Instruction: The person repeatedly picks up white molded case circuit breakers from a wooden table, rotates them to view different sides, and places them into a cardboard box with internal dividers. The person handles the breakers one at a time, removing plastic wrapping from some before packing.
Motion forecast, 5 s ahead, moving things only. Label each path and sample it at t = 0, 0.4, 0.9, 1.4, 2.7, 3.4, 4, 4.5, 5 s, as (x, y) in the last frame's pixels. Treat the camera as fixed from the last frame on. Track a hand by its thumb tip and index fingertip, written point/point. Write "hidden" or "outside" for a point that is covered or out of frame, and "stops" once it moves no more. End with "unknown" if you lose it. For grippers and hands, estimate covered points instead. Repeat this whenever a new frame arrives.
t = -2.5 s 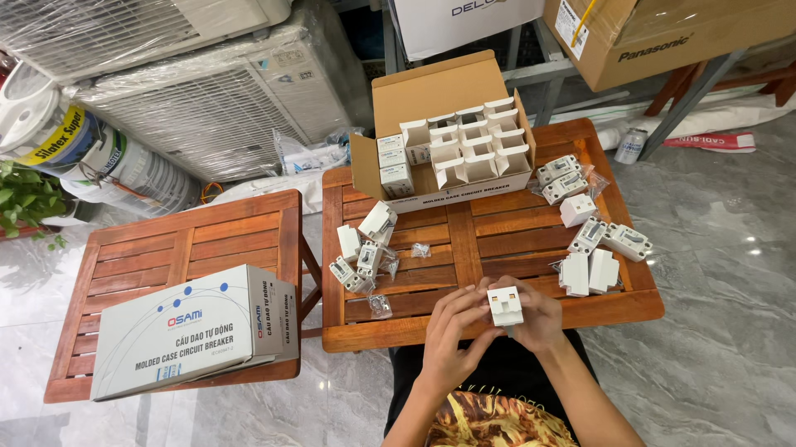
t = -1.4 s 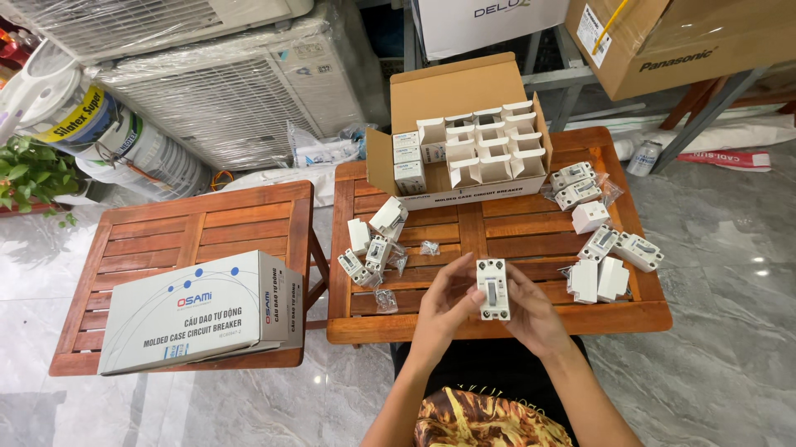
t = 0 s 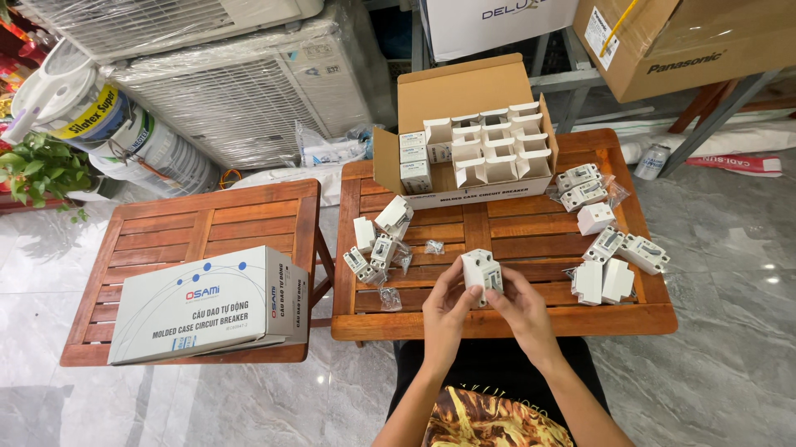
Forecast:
white circuit breaker: (483, 277) (494, 285) (516, 282) (546, 292) (503, 282) (492, 297) (486, 300) (491, 305) (491, 305)
small white OSAMI box: (438, 139) (438, 139) (438, 139) (438, 137) (487, 301) (492, 291) (490, 291) (493, 298) (497, 301)
left hand: (481, 288)/(464, 257) (482, 295)/(480, 269) (479, 251)/(482, 235) (431, 146)/(433, 143) (482, 309)/(479, 289) (485, 312)/(486, 283) (486, 312)/(486, 288) (445, 261)/(437, 242) (437, 254)/(439, 246)
right hand: (486, 292)/(488, 263) (490, 291)/(494, 270) (517, 289)/(516, 275) (546, 297)/(545, 283) (502, 300)/(509, 271) (494, 312)/(494, 287) (495, 312)/(492, 300) (501, 305)/(500, 294) (513, 295)/(509, 286)

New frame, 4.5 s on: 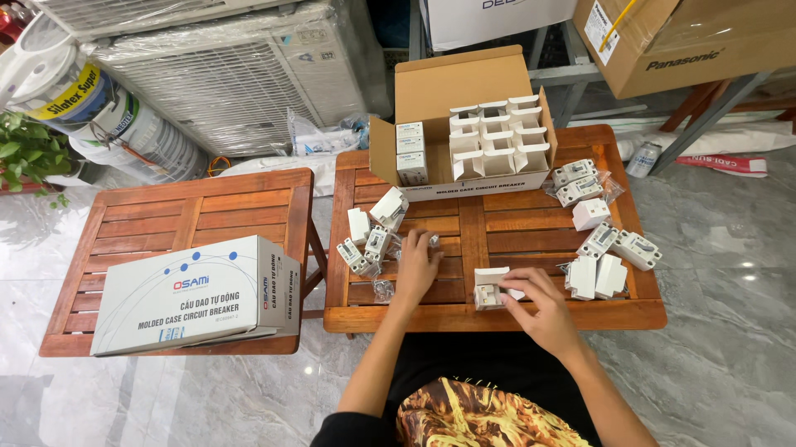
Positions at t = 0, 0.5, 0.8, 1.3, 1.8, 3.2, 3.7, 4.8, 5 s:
small clear bag of screws: (433, 241) (435, 243) (443, 252) (490, 273) (518, 289) hidden hidden hidden hidden
left hand: (441, 253)/(434, 234) (433, 246)/(435, 238) (443, 254)/(447, 250) (483, 281)/(489, 269) (512, 317)/(517, 294) (483, 308)/(479, 285) (485, 308)/(486, 304) (491, 312)/(483, 306) (488, 304)/(489, 279)
right hand: (498, 298)/(497, 286) (511, 288)/(507, 279) (499, 276)/(498, 266) (498, 279)/(495, 269) (526, 291)/(527, 279) (517, 301)/(523, 286) (500, 308)/(502, 302) (500, 310)/(497, 305) (494, 301)/(491, 288)

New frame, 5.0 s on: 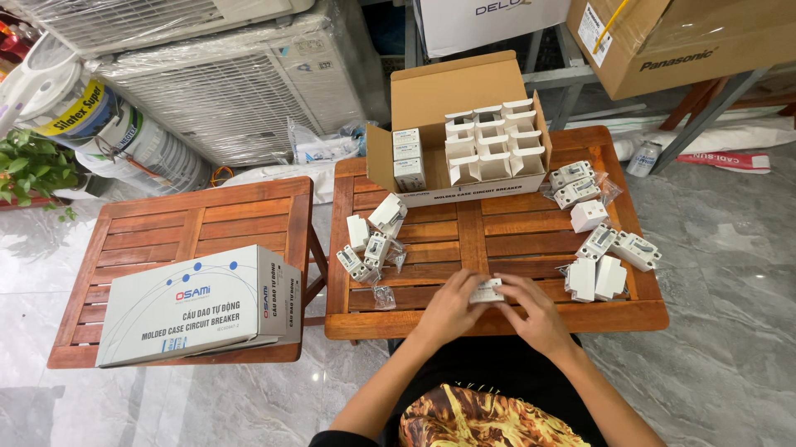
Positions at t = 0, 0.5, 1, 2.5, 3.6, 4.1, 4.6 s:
small white OSAMI box: (486, 292) (409, 171) (407, 177) (404, 183) stops
white circuit breaker: (387, 212) (387, 212) (387, 212) (399, 220) (461, 269) (469, 268) (474, 275)
left hand: (488, 305)/(488, 279) (405, 184)/(396, 158) (403, 191)/(407, 169) (412, 240)/(397, 223) (467, 296)/(454, 265) (466, 292)/(464, 263) (462, 289)/(467, 270)
right hand: (494, 302)/(490, 288) (444, 219)/(444, 194) (440, 207)/(430, 190) (452, 239)/(453, 215) (470, 277)/(459, 238) (480, 294)/(480, 233) (485, 297)/(484, 240)

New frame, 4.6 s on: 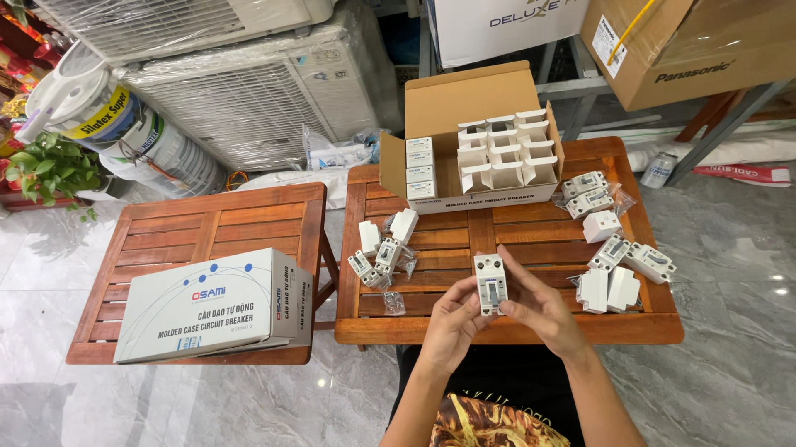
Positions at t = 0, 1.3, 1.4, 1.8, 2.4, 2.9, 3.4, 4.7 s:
left hand: (478, 298)/(483, 279) (478, 295)/(485, 271) (475, 291)/(482, 268) (477, 290)/(483, 268) (476, 293)/(477, 268) (475, 293)/(479, 270) (474, 291)/(478, 268) (473, 298)/(470, 266)
right hand: (502, 306)/(501, 250) (511, 285)/(500, 250) (508, 285)/(499, 249) (512, 286)/(504, 249) (508, 298)/(502, 257) (490, 313)/(489, 282) (487, 311)/(491, 285) (514, 297)/(510, 265)

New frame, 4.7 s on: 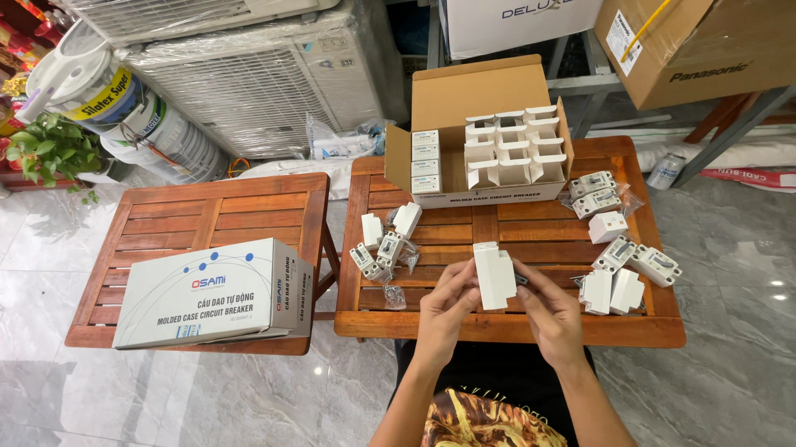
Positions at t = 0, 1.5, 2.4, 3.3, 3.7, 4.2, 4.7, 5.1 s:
white circuit breaker: (495, 276) (504, 281) (497, 281) (514, 287) (508, 283) stops
left hand: (478, 293)/(476, 261) (497, 309)/(484, 267) (498, 308)/(482, 268) (503, 314)/(485, 273) (501, 311)/(486, 274) (503, 312)/(489, 272) (509, 315)/(491, 267) (506, 309)/(495, 268)
right hand: (519, 293)/(516, 261) (525, 290)/(520, 256) (505, 294)/(500, 266) (531, 301)/(520, 266) (526, 293)/(509, 264) (525, 290)/(515, 267) (524, 289)/(511, 259) (522, 288)/(498, 269)

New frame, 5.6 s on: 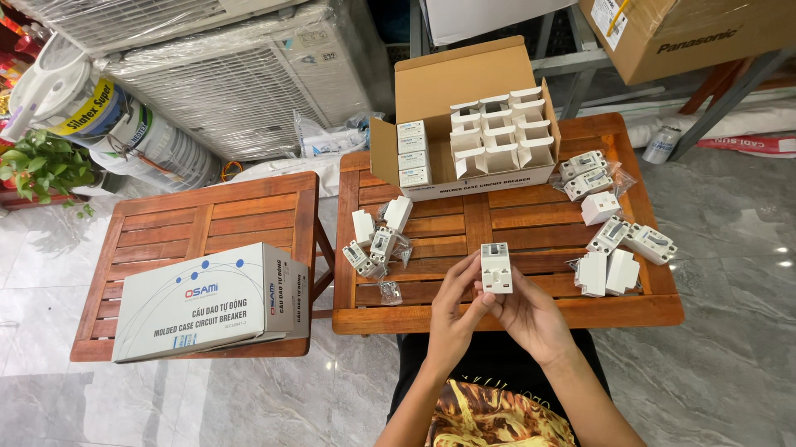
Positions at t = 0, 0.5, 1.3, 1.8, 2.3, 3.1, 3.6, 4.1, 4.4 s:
white circuit breaker: (496, 268) (495, 267) (499, 289) (495, 284) (508, 265) (539, 277) (519, 277) (504, 280) (489, 290)
small white OSAMI box: (469, 161) (469, 161) (469, 161) (469, 161) (469, 161) (470, 157) (481, 268) (482, 296) (485, 288)
left hand: (491, 294)/(484, 256) (483, 290)/(486, 265) (487, 304)/(475, 271) (488, 303)/(476, 271) (507, 285)/(500, 252) (455, 161)/(451, 168) (463, 264)/(464, 273) (470, 294)/(462, 308) (472, 299)/(474, 297)
right hand: (514, 273)/(491, 260) (514, 274)/(505, 250) (514, 285)/(501, 262) (507, 279)/(496, 264) (515, 272)/(509, 253) (542, 282)/(543, 263) (528, 289)/(528, 260) (509, 292)/(517, 265) (487, 305)/(484, 277)

